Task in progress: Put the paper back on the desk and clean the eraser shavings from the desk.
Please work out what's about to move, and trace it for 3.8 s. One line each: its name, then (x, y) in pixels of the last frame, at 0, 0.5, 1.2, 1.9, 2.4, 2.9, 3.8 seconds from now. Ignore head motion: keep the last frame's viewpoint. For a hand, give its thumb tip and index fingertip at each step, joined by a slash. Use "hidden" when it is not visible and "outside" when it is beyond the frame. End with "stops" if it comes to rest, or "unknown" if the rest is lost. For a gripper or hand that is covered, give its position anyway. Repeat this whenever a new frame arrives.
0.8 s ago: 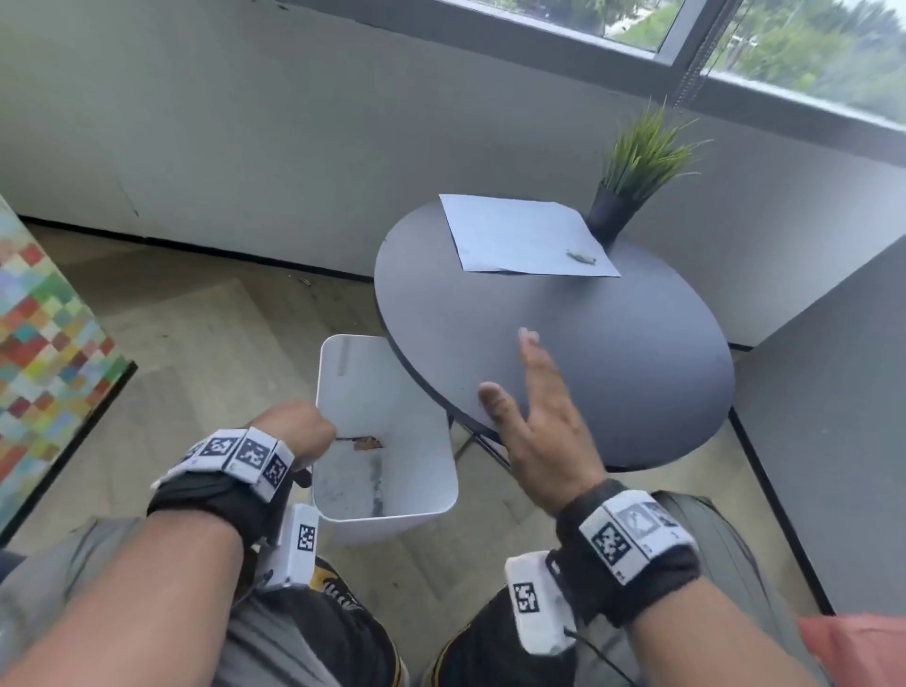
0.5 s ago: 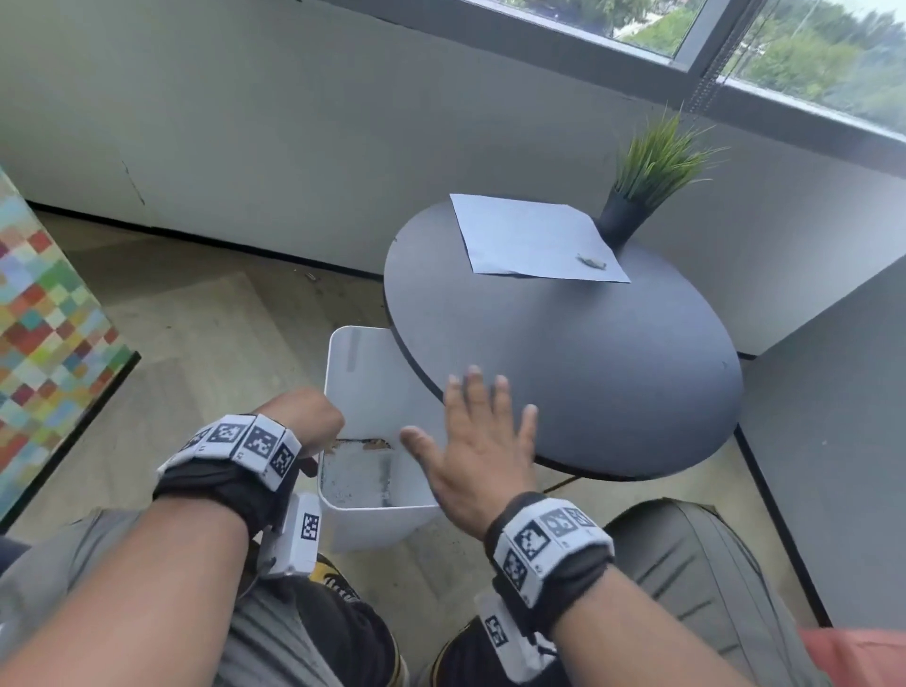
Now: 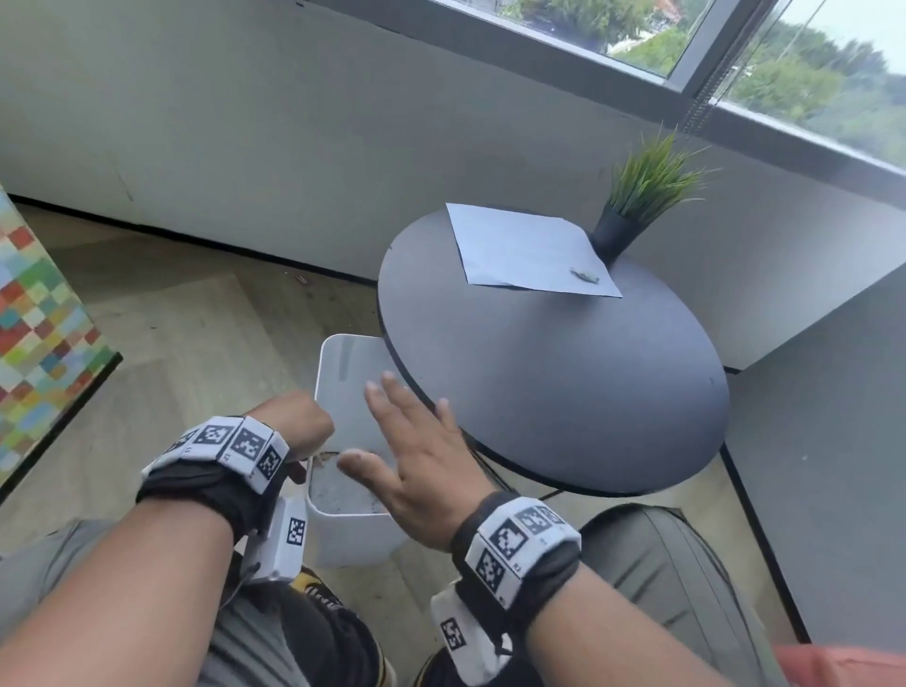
white plastic trash bin: (348, 439) (368, 441) (378, 438) (381, 429) (384, 431) (383, 433) (377, 439)
left hand: (318, 429)/(319, 447) (318, 425)/(320, 440) (317, 420)/(320, 436) (322, 408)/(323, 426) (321, 410)/(320, 428) (328, 406)/(322, 420) (320, 418)/(320, 430)
right hand: (344, 458)/(369, 384) (415, 403)/(459, 369) (456, 444)/(474, 390) (554, 338)/(582, 316) (484, 365)/(487, 320) (421, 386)/(415, 331) (429, 383)/(466, 340)

